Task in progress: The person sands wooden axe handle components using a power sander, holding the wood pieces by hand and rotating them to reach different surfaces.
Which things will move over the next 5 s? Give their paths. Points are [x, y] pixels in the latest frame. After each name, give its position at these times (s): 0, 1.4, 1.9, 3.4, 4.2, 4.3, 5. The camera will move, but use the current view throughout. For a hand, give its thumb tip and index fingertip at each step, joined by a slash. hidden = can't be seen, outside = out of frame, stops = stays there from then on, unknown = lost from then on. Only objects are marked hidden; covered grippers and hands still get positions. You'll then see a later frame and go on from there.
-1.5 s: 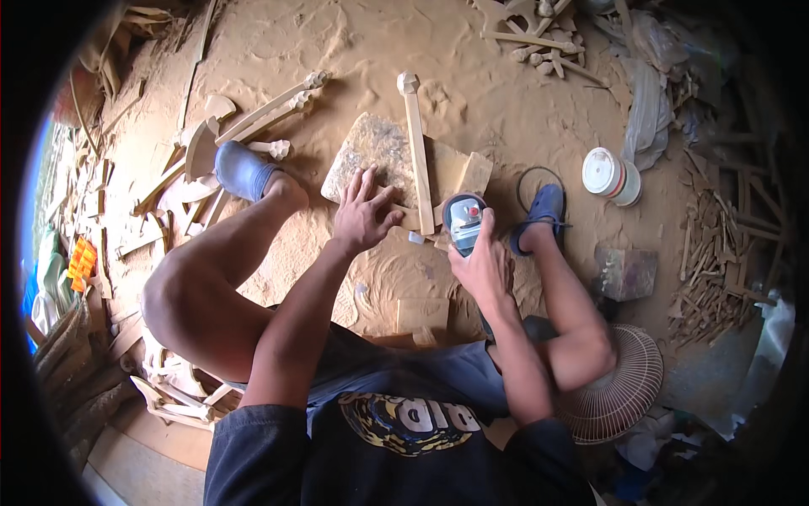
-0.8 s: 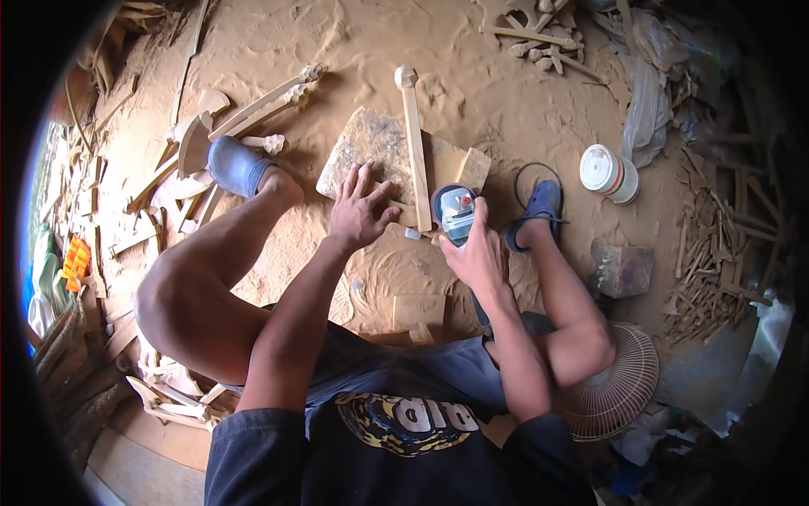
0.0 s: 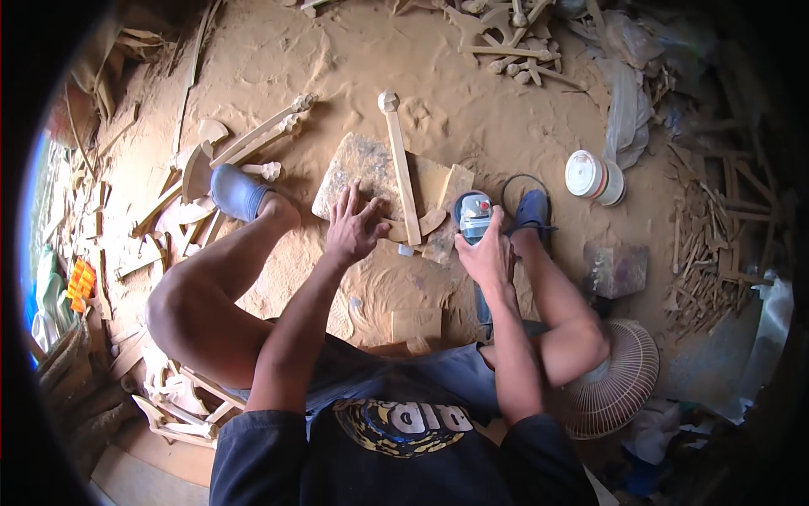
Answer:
angle grinder with sanding disc: [479, 243] [452, 250] [450, 246] [492, 241] [461, 269] stops
left hand: [389, 226]/[375, 194] [364, 203]/[349, 201] [366, 203]/[353, 197] [355, 204]/[337, 197] [384, 237]/[385, 231] stops
right hand: [462, 239]/[501, 207] [433, 246]/[465, 206] [436, 243]/[462, 200] [473, 237]/[518, 207] [448, 278]/[476, 234] [446, 280]/[473, 237] [442, 279]/[470, 236]

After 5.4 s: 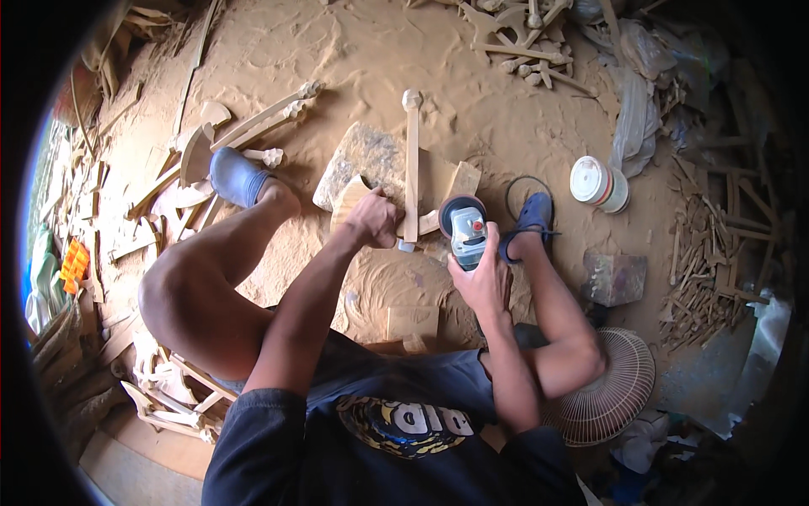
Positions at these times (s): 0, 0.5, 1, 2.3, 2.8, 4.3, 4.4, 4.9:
wooden axe with knobbed handle: [412, 190] [413, 191] [412, 192] [381, 207] [379, 232] [363, 230] stops
angle grinder with sanding disc: [473, 256] [502, 238] [500, 249] [564, 250] [490, 261] [467, 243] [473, 256] [465, 252]
left hand: [384, 232]/[386, 227] [384, 233]/[385, 229] [383, 235]/[385, 230] [395, 213]/[384, 207] [381, 264]/[374, 266] [355, 274]/[353, 273] [356, 275]/[354, 274] [361, 272]/[358, 269]
right hand: [455, 257]/[494, 220] [479, 227]/[515, 197] [475, 241]/[510, 211] [555, 233]/[593, 222] [472, 267]/[510, 224] [462, 250]/[486, 209] [464, 266]/[486, 223] [460, 263]/[484, 222]

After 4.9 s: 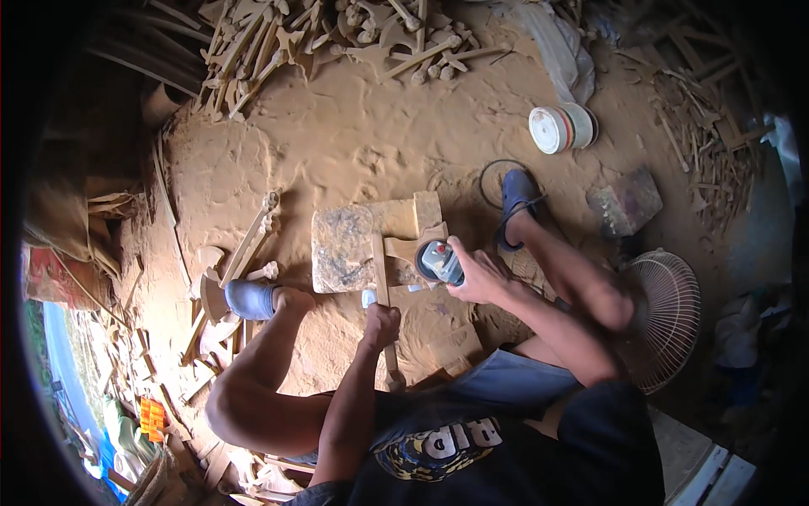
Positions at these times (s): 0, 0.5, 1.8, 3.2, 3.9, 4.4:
wooden axe with knobbed handle: [382, 288] [394, 287] [414, 285] stops
angle grinder with sanding disc: [458, 269] [453, 265] [438, 259] [430, 260] [444, 253] [473, 237]
left hand: [393, 324]/[388, 323] [409, 323]/[401, 322] [436, 301]/[435, 311] stops
right hand: [458, 281]/[461, 235] [443, 277]/[450, 232] [417, 263]/[433, 213] [411, 264]/[427, 214] [426, 256]/[446, 209] [452, 234]/[477, 191]

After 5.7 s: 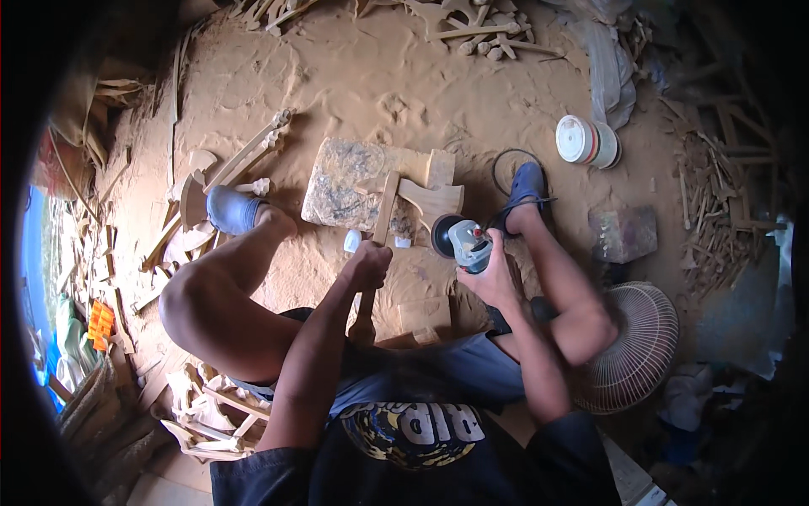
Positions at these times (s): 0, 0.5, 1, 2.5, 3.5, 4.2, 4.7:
angle grinder with sanding disc: [480, 263] [473, 268] [482, 258] [500, 211] [470, 247] [507, 209] [494, 219]
left hand: [393, 268]/[382, 270] [375, 277]/[366, 277] [388, 250]/[378, 260] [374, 247]/[365, 257] [377, 263]/[369, 270] [388, 251]/[383, 253] [380, 256]/[375, 263]
right hand: [461, 271]/[487, 230] [458, 276]/[479, 237] [464, 261]/[491, 223] [484, 205]/[505, 181] [465, 260]/[471, 217] [488, 200]/[515, 170] [472, 210]/[504, 182]

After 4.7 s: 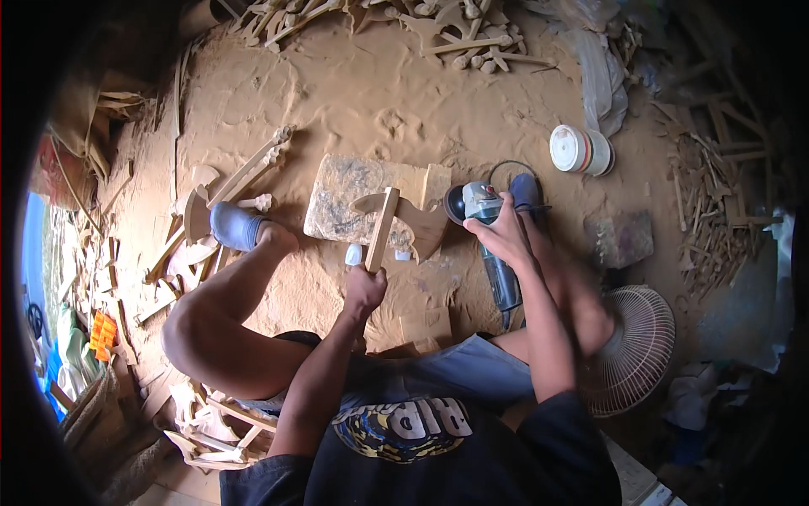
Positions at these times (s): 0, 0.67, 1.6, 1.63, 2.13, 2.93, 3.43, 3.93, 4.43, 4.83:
angle grinder with sanding disc: [489, 231] [487, 232] [494, 229] [494, 228] [463, 229] [462, 228] [466, 235] [472, 231] [465, 241] [472, 231]
right hand: [468, 223]/[498, 195] [467, 223]/[497, 195] [472, 218]/[502, 190] [471, 218]/[501, 191] [438, 224]/[465, 193] [437, 222]/[461, 192] [443, 227]/[469, 201] [450, 228]/[481, 195] [442, 232]/[473, 201] [451, 230]/[480, 191]

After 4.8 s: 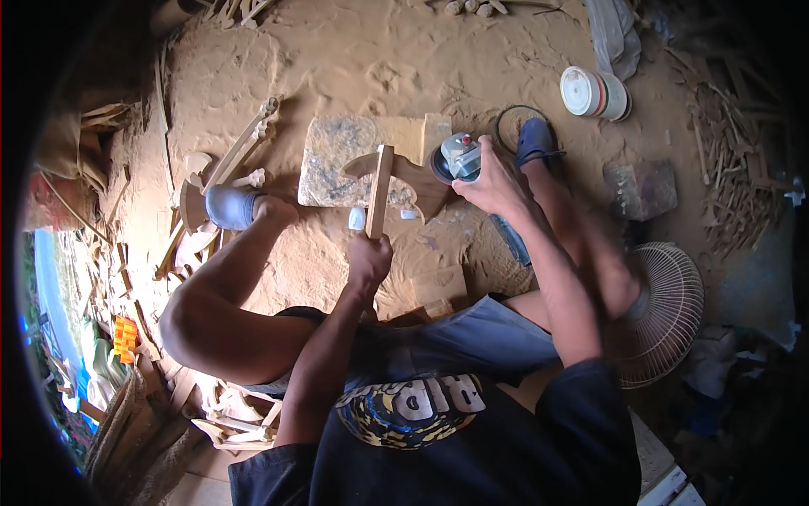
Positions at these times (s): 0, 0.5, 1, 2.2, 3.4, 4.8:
wooden axe with knobbed handle: [377, 211] [370, 200] [368, 188] [374, 188] [370, 189] [381, 201]
angle grinder with sanding disc: [479, 182] [500, 170] [470, 200] [459, 206] [470, 221] [449, 197]
left hand: [383, 235]/[380, 247] [384, 214]/[382, 224] [370, 200]/[378, 221] [381, 201]/[381, 222] [377, 200]/[381, 223] [386, 220]/[393, 240]
right hand: [455, 182]/[484, 138] [478, 172]/[511, 125] [455, 210]/[475, 155] [441, 214]/[462, 162] [455, 226]/[473, 171] [428, 202]/[451, 149]

